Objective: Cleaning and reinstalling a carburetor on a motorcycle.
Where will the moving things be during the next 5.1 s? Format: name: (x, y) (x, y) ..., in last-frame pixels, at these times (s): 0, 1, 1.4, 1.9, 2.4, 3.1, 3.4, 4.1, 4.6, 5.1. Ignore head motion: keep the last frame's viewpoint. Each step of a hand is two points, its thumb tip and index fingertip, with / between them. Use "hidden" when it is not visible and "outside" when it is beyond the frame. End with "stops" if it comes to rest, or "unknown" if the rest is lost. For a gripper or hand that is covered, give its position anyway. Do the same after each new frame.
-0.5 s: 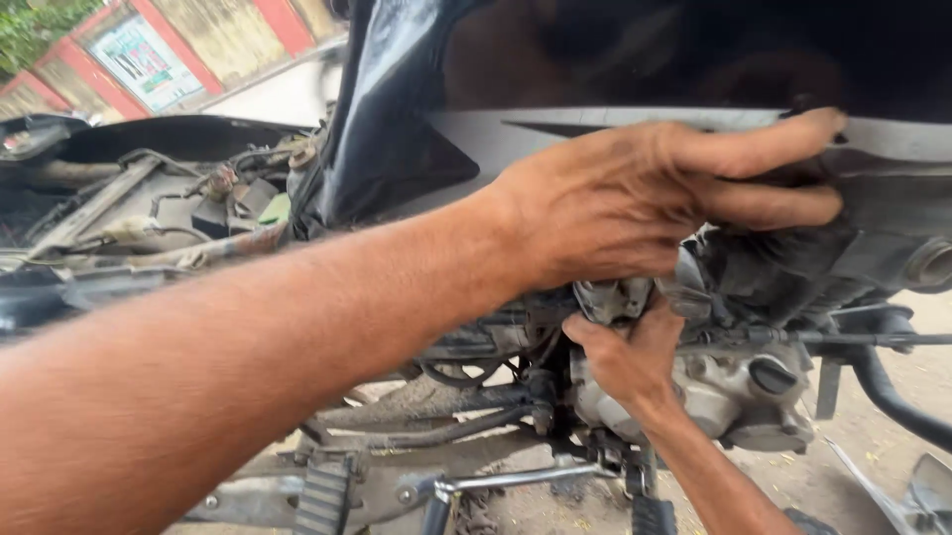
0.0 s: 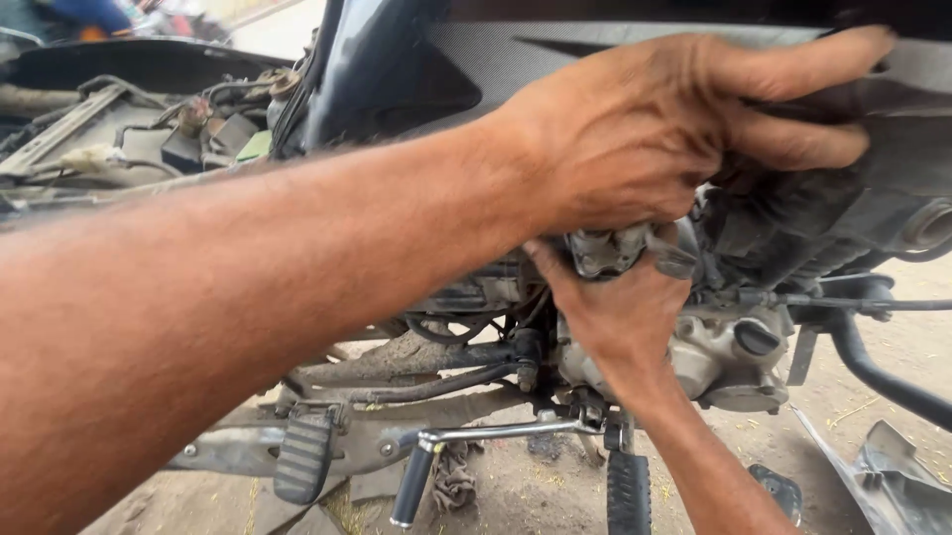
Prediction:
metal carburetor: (610, 250) (656, 228) (604, 221) (638, 202) (625, 192) (645, 180) (629, 186) (625, 207) (622, 221) (617, 220)
left hand: (630, 164)/(666, 137) (542, 257)/(590, 240) (634, 311)/(542, 195) (722, 171)/(636, 170) (687, 165)/(654, 159) (679, 160)/(656, 155) (666, 168)/(632, 172) (637, 180)/(604, 174) (550, 283)/(513, 239) (561, 262)/(505, 191)
right hand: (528, 246)/(642, 194) (547, 285)/(566, 247) (564, 279)/(591, 221) (565, 256)/(603, 212) (578, 252)/(612, 214) (578, 245)/(611, 207) (578, 241)/(607, 211) (577, 276)/(588, 243) (572, 271)/(593, 239) (587, 273)/(605, 245)

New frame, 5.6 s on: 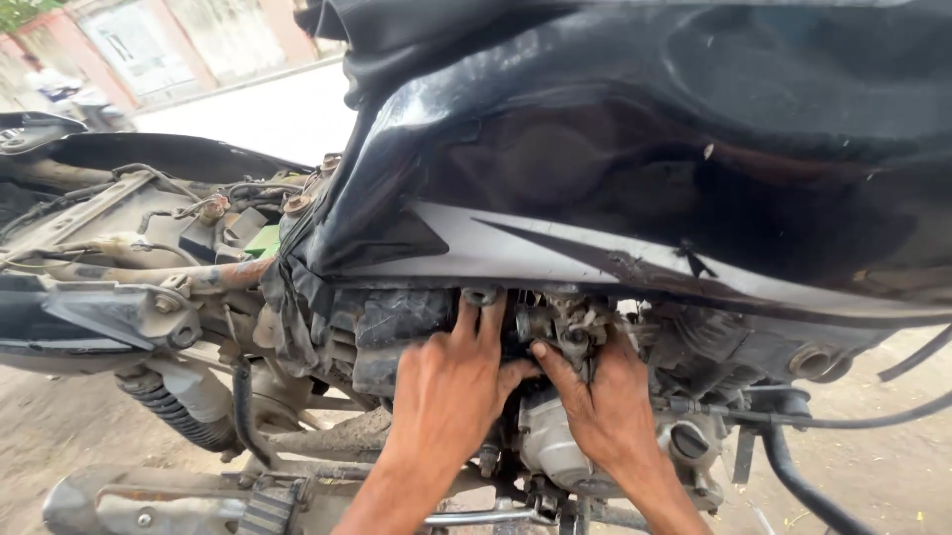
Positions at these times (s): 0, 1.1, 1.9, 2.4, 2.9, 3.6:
left hand: (533, 365)/(487, 282) (534, 335)/(498, 282) (536, 335)/(501, 281) (506, 397)/(505, 278) (507, 409)/(515, 291) (504, 409)/(513, 303)
right hand: (539, 348)/(565, 331) (568, 364)/(583, 351) (577, 329)/(582, 309) (607, 296)/(603, 279) (609, 279)/(589, 269) (583, 307)/(588, 298)

